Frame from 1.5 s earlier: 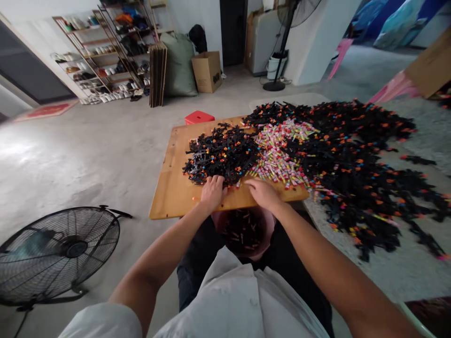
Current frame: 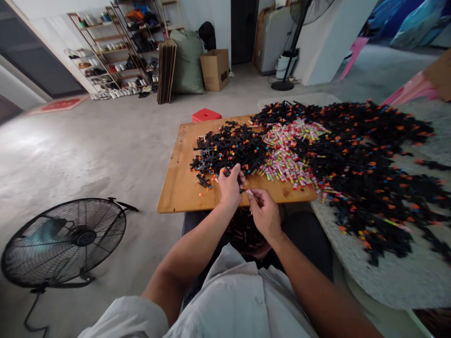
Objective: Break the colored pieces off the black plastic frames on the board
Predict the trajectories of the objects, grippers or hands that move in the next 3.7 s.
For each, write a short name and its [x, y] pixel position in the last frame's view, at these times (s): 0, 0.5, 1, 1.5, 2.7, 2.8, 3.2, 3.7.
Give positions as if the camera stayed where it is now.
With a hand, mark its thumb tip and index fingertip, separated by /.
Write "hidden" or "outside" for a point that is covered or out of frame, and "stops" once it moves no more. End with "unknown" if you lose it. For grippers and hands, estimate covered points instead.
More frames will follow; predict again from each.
black plastic frame: [237, 181] [238, 182] [239, 186] [252, 194] hidden hidden hidden hidden
black plastic frame: hidden hidden hidden hidden [232, 187] [234, 186] [237, 179] [238, 182]
small pink plastic piece: [249, 192] [248, 195] [247, 195] [265, 203] hidden hidden hidden hidden
left hand: [241, 162]/[234, 172] [238, 162]/[235, 174] [235, 162]/[239, 171] [224, 175]/[226, 171] [238, 179]/[233, 178] [238, 176]/[233, 177] [234, 166]/[231, 172] [236, 165]/[235, 168]
right hand: [249, 195]/[249, 193] [247, 197]/[246, 197] [248, 197]/[246, 195] [263, 205]/[261, 206] [250, 192]/[248, 192] [250, 193]/[249, 193] [249, 198]/[246, 197] [253, 196]/[249, 195]

